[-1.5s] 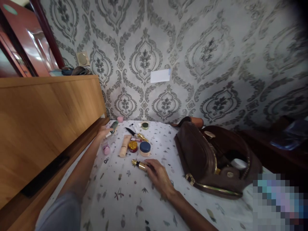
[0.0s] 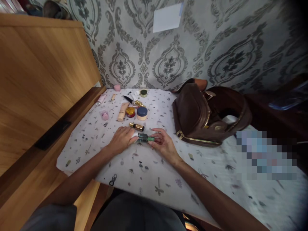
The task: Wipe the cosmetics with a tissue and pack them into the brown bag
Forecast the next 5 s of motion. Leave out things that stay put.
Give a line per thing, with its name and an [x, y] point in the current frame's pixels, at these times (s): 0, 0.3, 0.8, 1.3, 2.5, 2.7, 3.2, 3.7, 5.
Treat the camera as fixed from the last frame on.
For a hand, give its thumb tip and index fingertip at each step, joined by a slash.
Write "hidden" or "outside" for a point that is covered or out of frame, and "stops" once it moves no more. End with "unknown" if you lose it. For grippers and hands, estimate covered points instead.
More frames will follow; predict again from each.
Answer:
green translucent bottle: [143, 138] [139, 137] [144, 137] [144, 138] [144, 137] [141, 137] [141, 136] [130, 132] hidden
white tissue: [135, 135] [124, 135] [138, 136] [139, 136] [139, 136] [130, 134] [129, 132] [151, 140] [149, 139]
left hand: [138, 137]/[134, 135] [127, 133]/[125, 134] [140, 134]/[136, 133] [141, 136]/[138, 133] [143, 143]/[141, 133] [136, 141]/[133, 130] [134, 129]/[132, 130] [153, 147]/[152, 136] [153, 146]/[150, 134]
right hand: [148, 142]/[151, 132] [148, 143]/[147, 136] [148, 143]/[149, 136] [148, 143]/[149, 136] [148, 142]/[149, 140] [149, 141]/[149, 139] [150, 140]/[149, 135] [151, 140]/[151, 140] [154, 137]/[158, 144]

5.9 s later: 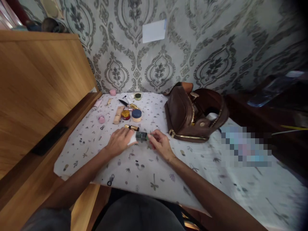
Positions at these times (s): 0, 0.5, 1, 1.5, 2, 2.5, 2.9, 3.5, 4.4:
green translucent bottle: [141, 136] [138, 137] [148, 129] [235, 92] [225, 79] [191, 88] [188, 93] [189, 91] hidden
white tissue: [133, 138] [127, 136] [127, 131] [182, 103] [193, 101] [193, 101] [195, 101] stops
left hand: [138, 142]/[133, 134] [132, 138]/[130, 131] [131, 118]/[132, 123] [196, 100]/[184, 110] [200, 100]/[206, 97] [198, 100]/[207, 96] [200, 100]/[209, 97] [200, 100]/[209, 97] [202, 100]/[210, 96]
right hand: [148, 135]/[151, 138] [148, 136]/[150, 139] [157, 141]/[157, 137] [264, 102]/[259, 96] [240, 75]/[236, 70] [193, 89]/[187, 85] [192, 97]/[186, 94] [194, 96]/[185, 94] unknown

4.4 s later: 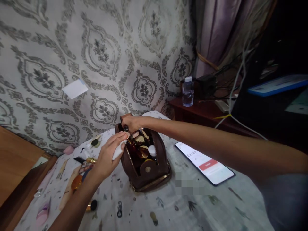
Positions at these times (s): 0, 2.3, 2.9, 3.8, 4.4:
pale pink cosmetic tube: [46, 180] [46, 180] [46, 180] [37, 185] [99, 208]
white tissue: [118, 150] [46, 209] [38, 204] [24, 196] outside
left hand: [124, 145]/[130, 137] [46, 189]/[55, 186] [73, 162]/[76, 159] [37, 182]/[38, 187] outside/[88, 217]

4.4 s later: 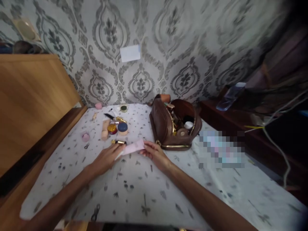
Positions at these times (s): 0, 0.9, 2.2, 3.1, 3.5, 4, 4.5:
pale pink cosmetic tube: [133, 148] [130, 156] [117, 161] [120, 161] [121, 156] [136, 144] [139, 156]
white tissue: [120, 154] [116, 160] [128, 162] [106, 160] [102, 145] [131, 156] [128, 161]
left hand: [122, 156]/[127, 148] [122, 162]/[116, 159] [133, 163]/[127, 161] [112, 163]/[108, 158] [106, 138]/[106, 140] [138, 148]/[136, 146] [138, 165]/[133, 162]
right hand: [142, 146]/[140, 144] [139, 153]/[140, 156] [135, 163]/[131, 163] [131, 163]/[135, 167] [133, 163]/[137, 165] [134, 162]/[137, 167] [146, 145]/[143, 139]

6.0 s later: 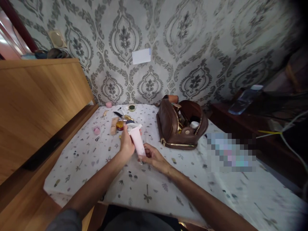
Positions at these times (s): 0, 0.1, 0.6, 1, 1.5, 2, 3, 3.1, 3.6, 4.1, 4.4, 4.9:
pale pink cosmetic tube: [138, 141] [140, 141] [141, 140] [178, 132] [261, 91] [217, 97] [177, 102] [179, 100] [193, 84] [177, 99] [178, 103] [180, 99]
white tissue: [129, 129] [131, 131] [129, 130] [152, 129] [184, 103] [179, 110] [177, 110] [178, 109] [180, 105] stops
left hand: [124, 123]/[134, 124] [128, 123]/[137, 124] [126, 124]/[130, 123] [163, 124]/[155, 127] [190, 103]/[192, 102] [185, 109]/[188, 108] [184, 108]/[187, 109] [184, 108]/[187, 109] [187, 103]/[182, 104] stops
right hand: [138, 158]/[140, 152] [139, 157]/[140, 150] [142, 155]/[143, 149] [177, 133]/[180, 119] [276, 84]/[275, 92] unknown

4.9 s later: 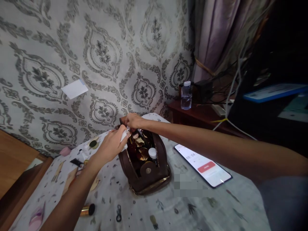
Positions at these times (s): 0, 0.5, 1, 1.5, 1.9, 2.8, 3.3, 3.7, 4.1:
pale pink cosmetic tube: [127, 125] [127, 120] [141, 115] [140, 120] [136, 120] hidden hidden hidden hidden
white tissue: [124, 136] [123, 140] [121, 136] [124, 129] [125, 124] [123, 122] [124, 123] [114, 118] [115, 122]
left hand: [129, 134]/[126, 136] [128, 136]/[126, 136] [127, 135]/[125, 135] [128, 133]/[130, 133] [122, 127]/[129, 124] [122, 127]/[127, 125] [123, 128]/[128, 125] [119, 121]/[121, 119] [119, 124]/[122, 124]
right hand: [129, 127]/[127, 129] [131, 115]/[126, 112] [149, 104]/[141, 101] [146, 110]/[138, 108] [143, 111]/[133, 109] unknown

